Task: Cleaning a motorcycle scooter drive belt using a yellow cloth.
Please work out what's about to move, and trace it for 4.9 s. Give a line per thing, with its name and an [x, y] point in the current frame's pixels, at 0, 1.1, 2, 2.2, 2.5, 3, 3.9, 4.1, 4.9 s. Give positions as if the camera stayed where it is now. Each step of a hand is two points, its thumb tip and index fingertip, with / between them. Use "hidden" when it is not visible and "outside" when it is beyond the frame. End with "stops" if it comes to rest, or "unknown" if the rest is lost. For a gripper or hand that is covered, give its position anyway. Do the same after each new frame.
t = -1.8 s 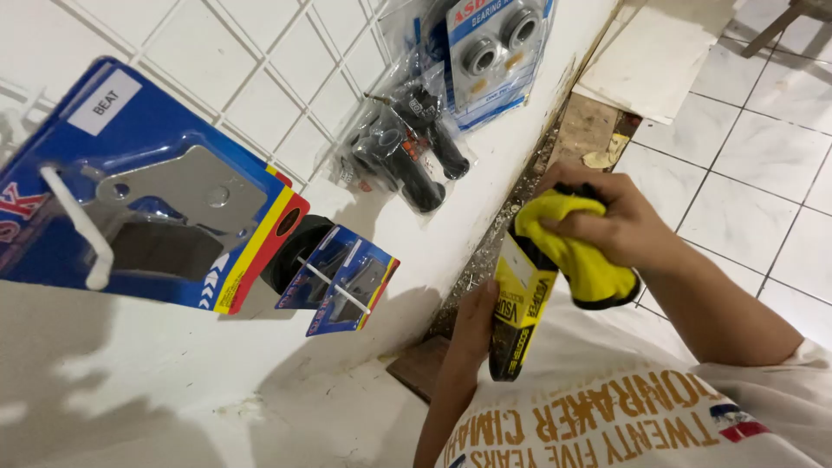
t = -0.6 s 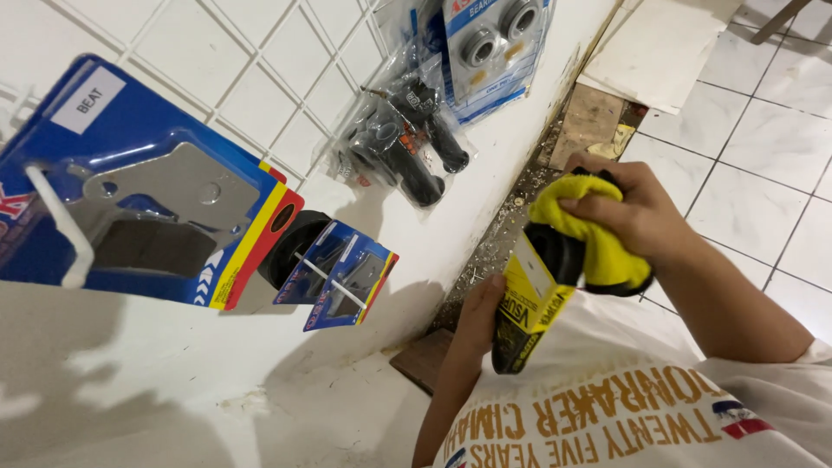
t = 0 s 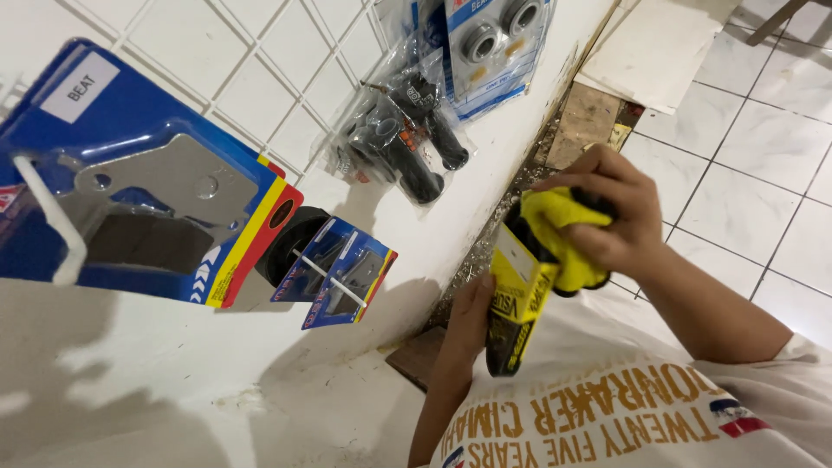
black scooter belt in yellow sleeve: [519, 289] [541, 294] [550, 291] [549, 291] [547, 290] [545, 289] [545, 288] [538, 287] [509, 299]
yellow cloth with black trim: [566, 237] [588, 250] [602, 261] [602, 260] [601, 261] [602, 258] [601, 257] [591, 231] [597, 189]
left hand: [489, 277]/[512, 281] [511, 291]/[520, 277] [516, 287]/[532, 279] [514, 285]/[529, 278] [513, 284]/[532, 279] [511, 283]/[530, 277] [511, 282]/[529, 276] [505, 282]/[522, 273] [482, 284]/[518, 295]
right hand: [569, 226]/[547, 186] [546, 207]/[531, 220] [560, 199]/[546, 211] [561, 198]/[547, 209] [560, 201]/[545, 213] [552, 190]/[533, 210] [560, 207]/[541, 218] [561, 192]/[549, 184] [601, 162]/[590, 128]

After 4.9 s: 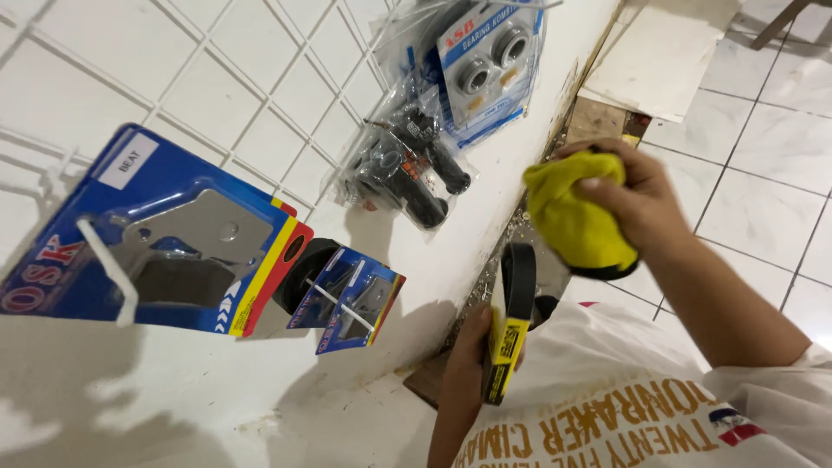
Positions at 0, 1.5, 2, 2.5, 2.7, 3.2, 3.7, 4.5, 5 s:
black scooter belt in yellow sleeve: [508, 322] [487, 305] [500, 306] [509, 302] [522, 309] [524, 309] [514, 304] [508, 302] [497, 302]
yellow cloth with black trim: [578, 213] [575, 308] [547, 340] [530, 343] [529, 328] [530, 322] [519, 379] stops
left hand: [481, 309]/[517, 318] [448, 297]/[526, 300] [459, 295]/[515, 269] [468, 294]/[529, 273] [483, 308]/[530, 293] [483, 302]/[533, 292] [469, 290]/[532, 272] [458, 286]/[517, 264] [451, 283]/[504, 262]
right hand: [579, 188]/[567, 158] [578, 312]/[591, 275] [562, 355]/[551, 310] [543, 362]/[527, 320] [537, 346]/[535, 304] [543, 344]/[528, 296] [545, 394]/[508, 363] [539, 393]/[507, 363] [546, 383]/[507, 361]

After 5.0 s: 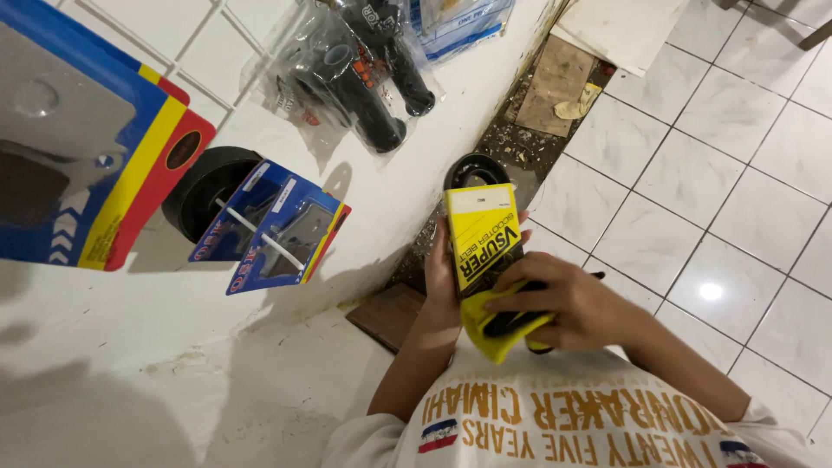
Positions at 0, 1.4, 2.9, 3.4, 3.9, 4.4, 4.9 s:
black scooter belt in yellow sleeve: [485, 242] [499, 242] [503, 242] [502, 240] [503, 239] [502, 239] [478, 232]
yellow cloth with black trim: [503, 321] [535, 304] [519, 285] [508, 300] [504, 316] [518, 303] [531, 306]
left hand: [435, 215]/[499, 198] [456, 224]/[522, 222] [462, 225]/[521, 221] [460, 221]/[521, 219] [457, 218]/[521, 213] [456, 220]/[519, 211] [429, 213]/[489, 190]
right hand: [529, 333]/[493, 307] [558, 317]/[530, 288] [539, 301]/[515, 262] [531, 322]/[503, 278] [522, 332]/[493, 303] [540, 322]/[509, 285] [550, 324]/[518, 292]

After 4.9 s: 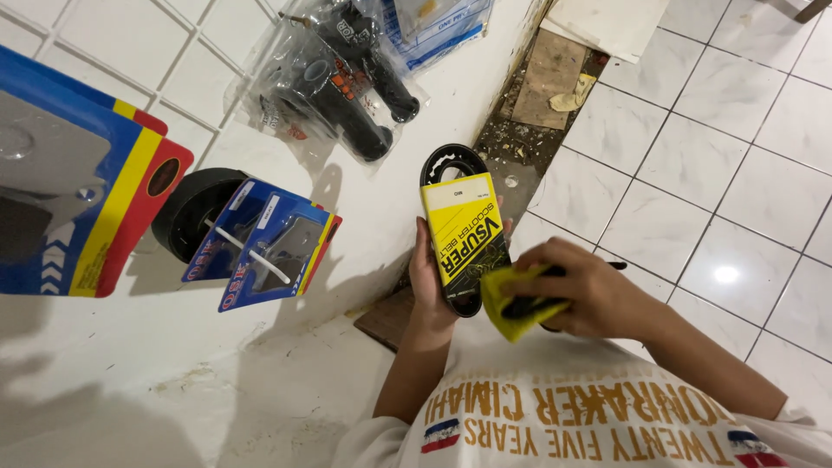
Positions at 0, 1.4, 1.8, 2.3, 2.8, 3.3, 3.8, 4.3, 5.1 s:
black scooter belt in yellow sleeve: [465, 230] [481, 241] [491, 256] [490, 255] [502, 250] [500, 260] [497, 261] [498, 257] [470, 259]
yellow cloth with black trim: [523, 300] [528, 295] [553, 242] [537, 262] [510, 280] [531, 241] [552, 217] [517, 238] [493, 218]
left hand: [416, 216]/[473, 188] [432, 226]/[496, 212] [446, 238]/[498, 234] [450, 244]/[495, 241] [465, 244]/[504, 244] [467, 248]/[504, 248] [467, 248]/[505, 245] [464, 246]/[504, 257] [432, 251]/[468, 243]
right hand: [543, 318]/[508, 288] [550, 315]/[514, 277] [560, 262]/[549, 220] [545, 282]/[528, 250] [520, 298]/[498, 266] [537, 270]/[528, 218] [549, 234]/[559, 183] [518, 258]/[523, 204] [507, 235]/[485, 187]

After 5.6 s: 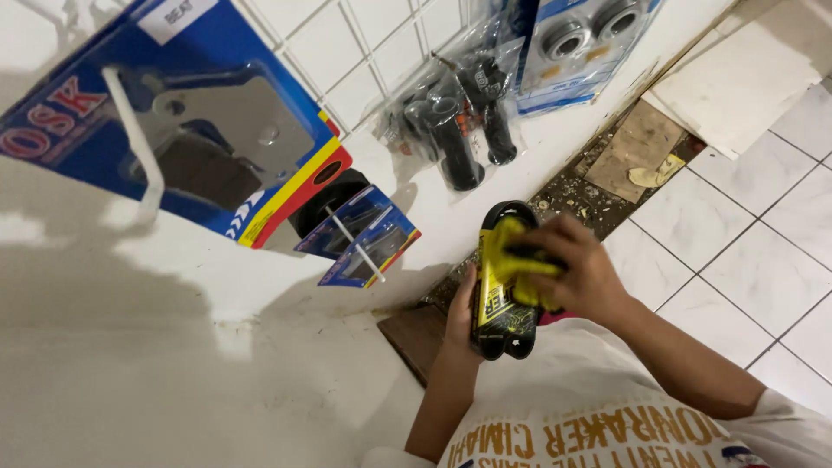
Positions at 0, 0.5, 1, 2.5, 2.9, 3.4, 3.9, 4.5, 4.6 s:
black scooter belt in yellow sleeve: [504, 281] [497, 259] [497, 252] [517, 262] [516, 262] [512, 259] [507, 257] [498, 253] [497, 254]
yellow cloth with black trim: [523, 263] [512, 265] [512, 268] [536, 292] [538, 294] [548, 304] [551, 348] [560, 298] [557, 300]
left hand: [469, 266]/[507, 256] [460, 265]/[495, 250] [467, 265]/[501, 251] [478, 269]/[517, 257] [478, 267]/[517, 256] [469, 263]/[511, 254] [461, 258]/[518, 247] [456, 260]/[497, 244] [453, 260]/[496, 243]
right hand: [528, 281]/[519, 239] [523, 287]/[506, 249] [521, 289]/[504, 252] [545, 308]/[523, 271] [547, 311]/[526, 274] [559, 316]/[535, 281] [574, 364]/[538, 336] [570, 311]/[549, 281] [571, 317]/[545, 281]

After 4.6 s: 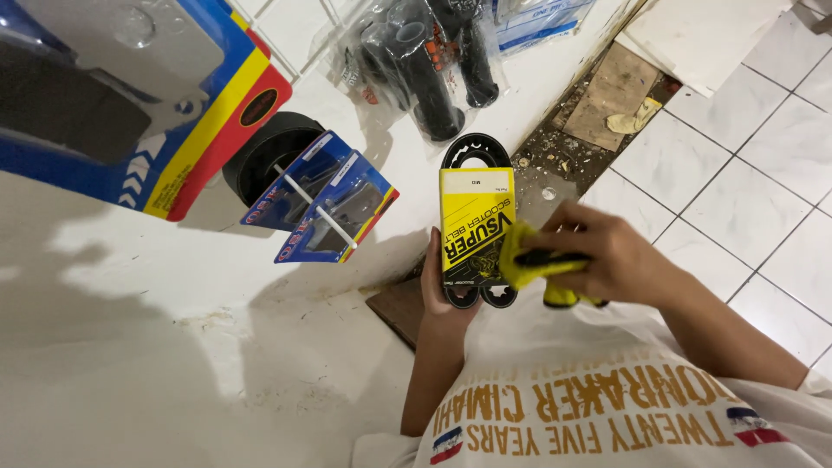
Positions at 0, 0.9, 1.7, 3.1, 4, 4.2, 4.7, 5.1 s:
black scooter belt in yellow sleeve: [477, 221] [494, 233] [501, 237] [514, 255] [516, 250] [502, 228] [494, 230] [495, 236]
yellow cloth with black trim: [541, 263] [564, 213] [572, 207] [528, 214] [532, 211] [502, 303] [508, 294] [519, 318]
left hand: [432, 231]/[476, 210] [447, 235]/[492, 220] [457, 248]/[494, 240] [483, 258]/[513, 249] [479, 250]/[513, 236] [456, 243]/[496, 232] [451, 245]/[488, 226] [448, 246]/[488, 233]
right hand: [556, 280]/[527, 244] [564, 227]/[554, 186] [578, 216]/[574, 171] [542, 224]/[535, 174] [538, 227]/[525, 178] [517, 300]/[487, 269] [531, 317]/[490, 291] [542, 321]/[497, 294]

